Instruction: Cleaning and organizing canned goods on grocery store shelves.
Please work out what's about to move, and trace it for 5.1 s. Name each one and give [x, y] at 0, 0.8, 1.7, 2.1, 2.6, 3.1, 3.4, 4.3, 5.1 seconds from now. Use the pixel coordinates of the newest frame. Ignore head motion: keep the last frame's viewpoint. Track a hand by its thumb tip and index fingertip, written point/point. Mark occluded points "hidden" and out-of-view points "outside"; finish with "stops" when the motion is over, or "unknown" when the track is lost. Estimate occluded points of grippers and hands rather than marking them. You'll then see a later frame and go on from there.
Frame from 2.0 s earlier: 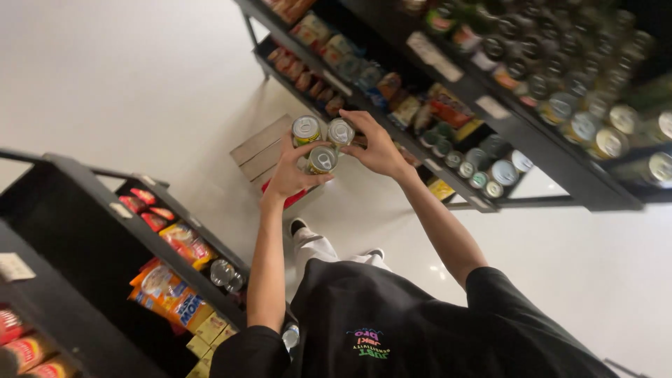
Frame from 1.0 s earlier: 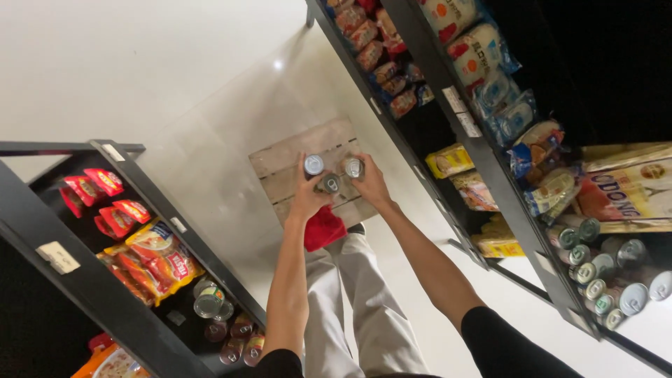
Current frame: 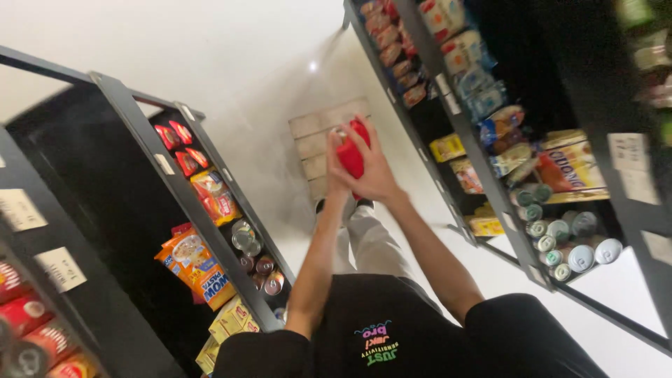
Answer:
small green-labelled can: [340, 136] [350, 212] [356, 209] [359, 207] [368, 212] [378, 230] [339, 209] [337, 194] [330, 199]
red cloth: [353, 150] [386, 260] [340, 284] [332, 314] [342, 288] [360, 249] [352, 270] [335, 285] [316, 268]
left hand: [331, 135]/[339, 129] [365, 217]/[357, 183] [364, 198]/[358, 183] [367, 214]/[357, 184] [384, 230]/[371, 202] [383, 240]/[375, 206] [342, 202]/[325, 178] [312, 188]/[323, 187] [309, 190]/[320, 187]
right hand: [339, 164]/[350, 122] [347, 181]/[338, 181] [341, 218]/[338, 200] [348, 226]/[341, 206] [351, 212]/[353, 209] [368, 190]/[368, 187] [367, 197]/[369, 198] [354, 205]/[355, 202] [322, 221]/[332, 203]

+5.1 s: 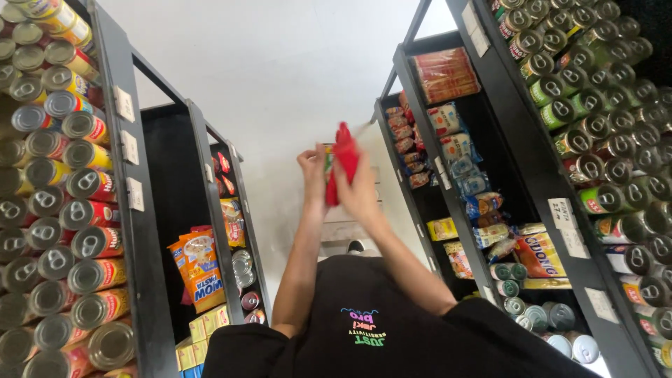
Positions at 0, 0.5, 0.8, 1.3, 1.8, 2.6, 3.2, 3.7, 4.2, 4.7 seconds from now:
small green-labelled can: [329, 160] [328, 165] [328, 168] [321, 151] [334, 155] [332, 170] [339, 184] hidden hidden hidden
green and yellow can with silver lid: hidden hidden hidden hidden hidden [350, 182] [350, 182] [350, 182] [338, 169] [333, 182]
red cloth: [342, 160] [327, 165] [346, 155] [336, 170] [358, 153] [371, 162] [357, 184] [359, 178] [384, 171] [371, 144]
left hand: [316, 143]/[319, 152] [306, 141]/[324, 151] [312, 150]/[330, 160] [315, 143]/[327, 141] [342, 149]/[342, 141] [346, 183]/[333, 156] [342, 184]/[342, 167] [344, 176]/[349, 150] [348, 168]/[342, 149] [345, 149]/[346, 142]
right hand: [329, 161]/[338, 150] [324, 172]/[327, 155] [336, 146]/[339, 141] [331, 177]/[336, 155] [349, 137]/[358, 131] [369, 155]/[375, 147] [352, 177]/[355, 172] [360, 173]/[361, 167] [388, 162]/[394, 159] [383, 142]/[390, 119]

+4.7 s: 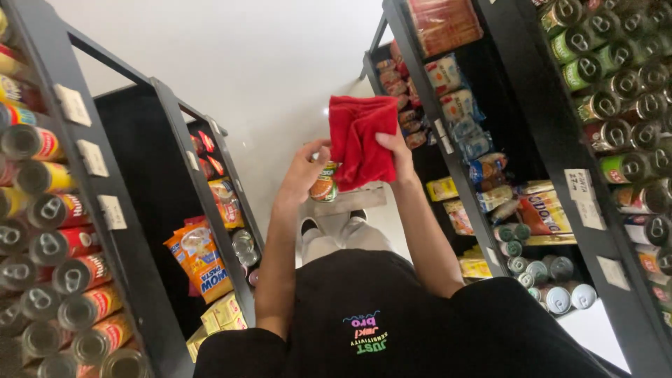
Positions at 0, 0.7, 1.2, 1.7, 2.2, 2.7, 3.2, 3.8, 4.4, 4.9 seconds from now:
green and yellow can with silver lid: [324, 183] [302, 204] [299, 212] [332, 214] [324, 210] [323, 204] [325, 204] [329, 205] [318, 200] [321, 188]
red cloth: [363, 140] [332, 167] [344, 169] [347, 161] [347, 165] [354, 163] [353, 166] [353, 170] [341, 174] [365, 166]
left hand: [330, 152]/[334, 141] [302, 178]/[300, 168] [298, 190]/[297, 170] [335, 180]/[334, 170] [331, 181]/[331, 170] [346, 182]/[330, 164] [352, 181]/[347, 166] [348, 180]/[344, 163] [337, 169]/[328, 162] [310, 156]/[322, 159]
right hand: [376, 139]/[385, 109] [362, 178]/[375, 132] [381, 161]/[395, 124] [340, 190]/[348, 150] [359, 166]/[360, 153] [354, 170]/[365, 149] [356, 170]/[355, 152] [359, 171]/[372, 144] [348, 185]/[349, 155] [358, 173]/[373, 137]

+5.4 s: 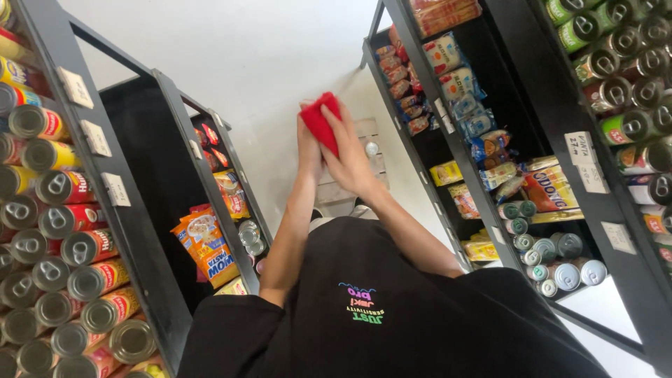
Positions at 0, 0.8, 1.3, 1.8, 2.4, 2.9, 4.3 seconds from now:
green and yellow can with silver lid: [322, 141] [322, 121] [336, 119] [333, 122] [333, 123] [322, 114] [345, 101]
red cloth: [321, 121] [394, 118] [383, 115] [384, 117] [387, 122] [382, 117] [379, 87]
left hand: [307, 104]/[318, 103] [340, 135]/[324, 107] [348, 138]/[343, 100] [345, 135]/[339, 100] [342, 137]/[340, 102] [333, 127]/[329, 94] [358, 112]/[362, 74]
right hand: [322, 139]/[322, 100] [393, 120]/[406, 93] [380, 134]/[386, 96] [382, 133]/[386, 98] [386, 139]/[392, 104] [384, 133]/[389, 97] [363, 104]/[367, 88]

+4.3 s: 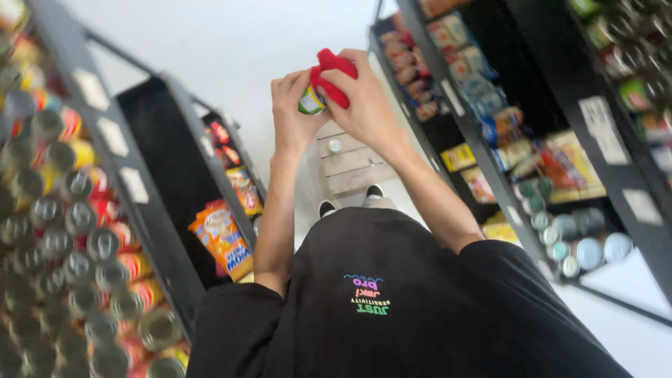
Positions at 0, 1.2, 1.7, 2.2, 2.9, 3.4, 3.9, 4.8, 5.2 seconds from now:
green and yellow can with silver lid: [311, 101] [358, 93] [396, 105] [409, 96] [457, 89] [450, 64] [457, 71] [456, 67] [467, 90]
red cloth: [333, 77] [389, 97] [476, 104] [504, 115] [504, 114] [461, 98] [479, 81] [483, 119] [498, 102]
left hand: [328, 109]/[318, 71] [371, 113]/[381, 71] [405, 131]/[409, 85] [401, 82]/[407, 58] [459, 65]/[468, 79] [466, 42]/[455, 50] [478, 48]/[468, 59] [488, 32]/[474, 52] [500, 60]/[499, 79]
right hand: [323, 97]/[322, 80] [378, 114]/[380, 100] [459, 116]/[468, 102] [499, 119]/[516, 94] [498, 110]/[522, 100] [463, 88]/[479, 90] [470, 71]/[482, 78] [482, 109]/[492, 112] [491, 94]/[512, 93]

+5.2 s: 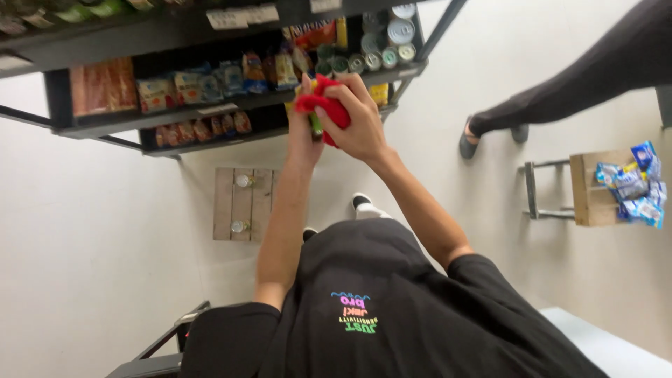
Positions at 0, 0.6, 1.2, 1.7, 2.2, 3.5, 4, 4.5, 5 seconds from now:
green and yellow can with silver lid: [313, 116] [309, 91] [316, 111] [305, 134] [271, 206] hidden [207, 247] [207, 247] hidden
small can with orange label: [244, 182] [244, 182] [244, 182] [244, 182] [244, 182] [244, 182] [242, 214] [319, 146] hidden
red cloth: [327, 107] [304, 120] [337, 100] [300, 111] [260, 194] [256, 230] [284, 194] [332, 143] [432, 146]
left hand: [301, 84]/[319, 86] [283, 84]/[309, 85] [294, 86]/[312, 94] [278, 102]/[301, 100] [242, 201]/[254, 194] [227, 242]/[208, 234] [250, 217]/[237, 209] [318, 134]/[314, 131] [437, 125]/[433, 122]
right hand: [318, 110]/[324, 95] [305, 131]/[302, 116] [332, 107]/[333, 88] [298, 124]/[297, 108] [258, 204]/[258, 188] [254, 224]/[255, 221] [280, 189]/[283, 187] [331, 144]/[337, 128] [430, 149]/[439, 134]

